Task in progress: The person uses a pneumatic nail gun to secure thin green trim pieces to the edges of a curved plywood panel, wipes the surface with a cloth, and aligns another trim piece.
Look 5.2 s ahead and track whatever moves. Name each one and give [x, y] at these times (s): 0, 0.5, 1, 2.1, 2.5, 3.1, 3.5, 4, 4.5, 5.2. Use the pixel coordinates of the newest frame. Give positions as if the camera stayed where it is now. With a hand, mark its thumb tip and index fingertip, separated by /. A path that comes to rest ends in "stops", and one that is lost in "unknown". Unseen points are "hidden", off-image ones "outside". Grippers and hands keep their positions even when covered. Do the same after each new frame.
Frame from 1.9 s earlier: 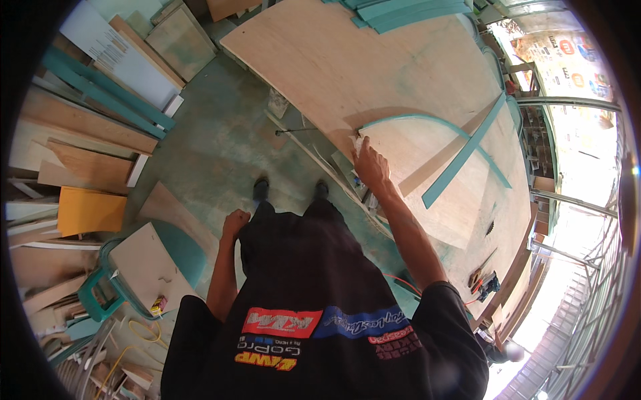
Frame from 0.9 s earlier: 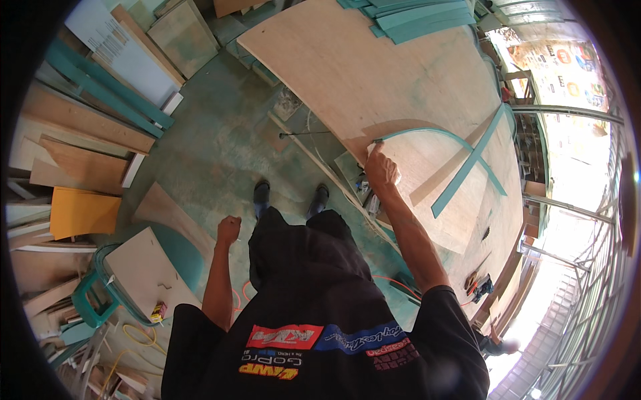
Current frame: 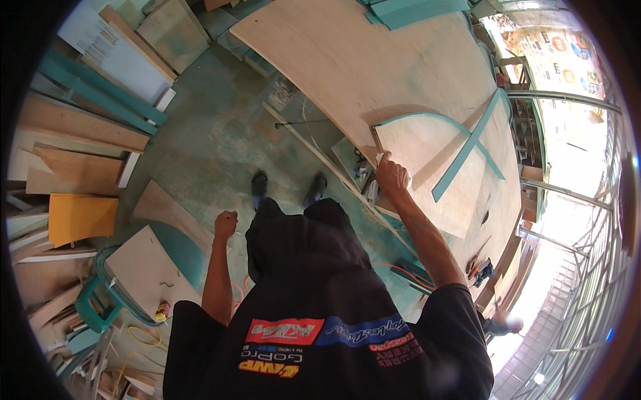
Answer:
left hand: [235, 211]/[235, 216] [234, 208]/[232, 215] [250, 220]/[249, 226] [282, 289]/[284, 290] [305, 313]/[306, 314] [320, 307]/[320, 306] [339, 304]/[339, 304] [340, 304]/[340, 304] stops
right hand: [385, 166]/[392, 154] [393, 185]/[399, 172] [401, 203]/[407, 185] [425, 217]/[427, 201] [431, 219]/[432, 204] [441, 227]/[442, 213] [445, 229]/[447, 216] [451, 231]/[453, 220] [454, 233]/[456, 221] [458, 234]/[461, 224]

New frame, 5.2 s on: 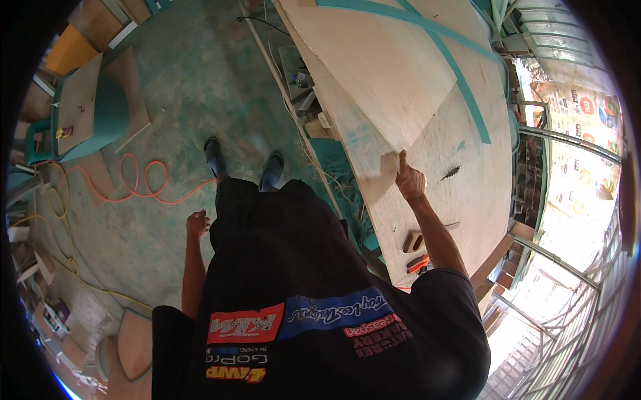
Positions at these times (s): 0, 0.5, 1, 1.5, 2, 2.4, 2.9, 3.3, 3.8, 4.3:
white cloth: hidden [398, 176] [371, 180] [370, 169] [371, 161] [366, 165] [399, 159] [418, 138] [293, 90] [277, 75]
left hand: [204, 209]/[205, 214] [203, 210]/[205, 214] [202, 209]/[199, 213] [197, 198]/[195, 199] [195, 201]/[192, 199] [193, 200]/[188, 197] [195, 192]/[192, 193] [192, 194]/[189, 196] [167, 211]/[168, 212] [134, 178]/[137, 182]
right hand: [401, 172]/[406, 150] [396, 170]/[404, 162] [385, 164]/[392, 154] [386, 156]/[396, 147] [388, 152]/[394, 148] [385, 154]/[394, 142] [414, 157]/[411, 161] [434, 132]/[431, 124] [312, 72]/[318, 65] [302, 60]/[323, 64]

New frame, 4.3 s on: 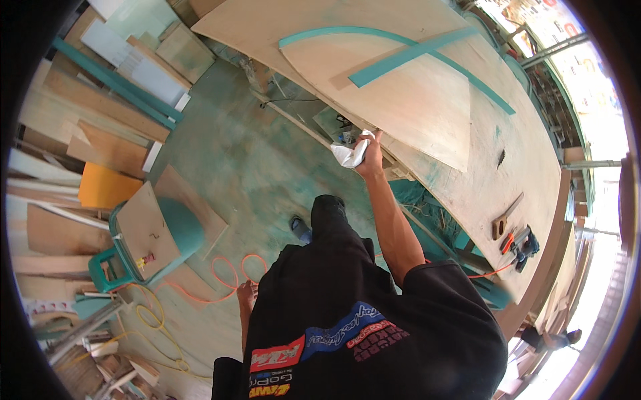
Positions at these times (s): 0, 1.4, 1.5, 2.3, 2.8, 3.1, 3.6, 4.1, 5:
white cloth: [351, 153] [325, 134] [324, 134] [329, 129] [337, 137] [330, 137] [325, 193] [494, 217] [517, 190]
green trim strip: [416, 50] [416, 50] [416, 50] [416, 50] [416, 50] [416, 50] [416, 50] [416, 50] [441, 42]
left hand: [249, 279]/[252, 280] [202, 135]/[201, 143] [202, 135]/[200, 143] [205, 140]/[200, 146] [208, 146]/[205, 149] [206, 146]/[205, 146] [203, 157]/[199, 161] [228, 130]/[227, 135] [374, 83]/[368, 63]
right hand: [367, 134]/[379, 127] [345, 121]/[368, 133] [343, 121]/[367, 132] [352, 116]/[352, 114] [357, 122]/[360, 125] [347, 118]/[359, 115] [341, 182]/[341, 183] [494, 214]/[508, 222] [477, 190]/[479, 187]

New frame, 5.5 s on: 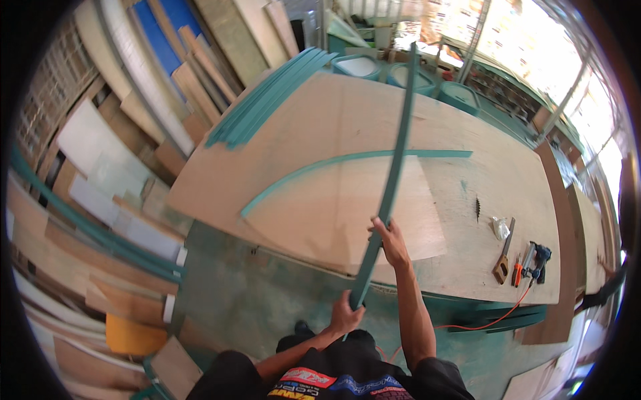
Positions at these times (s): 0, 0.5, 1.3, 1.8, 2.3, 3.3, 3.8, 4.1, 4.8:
green trim strip: [396, 170] [294, 248] [317, 295] [323, 290] [322, 287] [333, 290] [337, 323] [339, 346] [344, 348]
left hand: [363, 301]/[354, 291] [259, 269]/[268, 270] [248, 226]/[239, 224] [250, 219]/[242, 213] [248, 216]/[246, 212] [243, 210]/[243, 215] [231, 213]/[231, 220] [227, 208]/[226, 210] [246, 189]/[243, 193]
right hand: [382, 222]/[381, 220] [378, 327]/[380, 324] [413, 372]/[413, 360] [419, 367]/[415, 354] [420, 366]/[414, 353] [423, 352]/[421, 338] [441, 330]/[443, 322] [513, 287]/[522, 288] [532, 275]/[540, 283]

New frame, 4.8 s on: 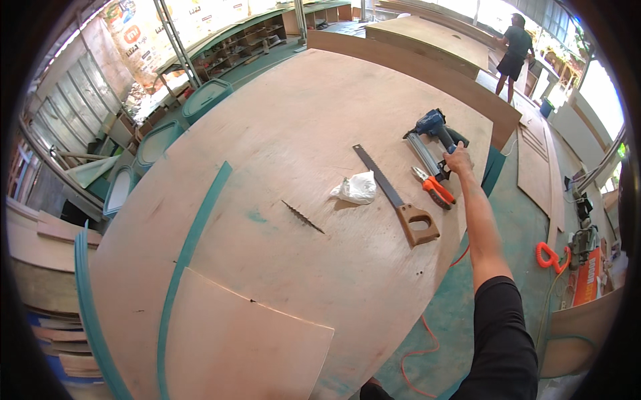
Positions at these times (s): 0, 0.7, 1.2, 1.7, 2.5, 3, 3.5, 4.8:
blue pneumatic nail gun: [432, 138] [557, 171] outside hidden hidden hidden hidden outside
right hand: [446, 152]/[462, 144] [547, 200]/[549, 190] [521, 397]/[525, 386] outside unknown

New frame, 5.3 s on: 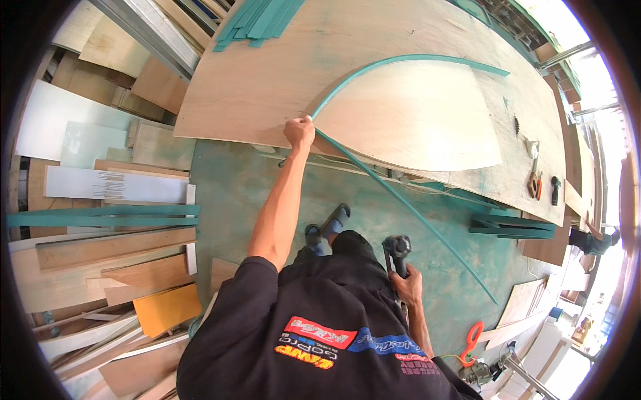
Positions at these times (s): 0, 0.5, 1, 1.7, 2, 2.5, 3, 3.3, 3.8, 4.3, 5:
green trim strip: [413, 210] [383, 193] [360, 171] [400, 199] [398, 191] [387, 188] [382, 181] [376, 178] [371, 171] [361, 162] [366, 158]
blue pneumatic nail gun: [397, 255] [350, 203] [337, 202] [295, 167] [291, 164] [290, 160] [291, 157] [290, 158] stops
left hand: [306, 116]/[304, 124] [301, 119]/[298, 129] [306, 121]/[304, 131] [313, 118]/[308, 126] [317, 116]/[312, 122] [307, 127]/[315, 121] [311, 128]/[312, 123] [312, 130]/[313, 125] [309, 128]/[310, 124] [310, 130]/[311, 123] [309, 135]/[312, 127]
right hand: [392, 274]/[398, 272] [353, 222]/[360, 202] [331, 208]/[329, 210] [297, 166]/[294, 161] [295, 161]/[289, 160] [295, 159]/[289, 158] [293, 157]/[288, 157] [291, 158]/[287, 158] [290, 159]/[286, 159] [291, 161]/[290, 158] [293, 168]/[296, 165]

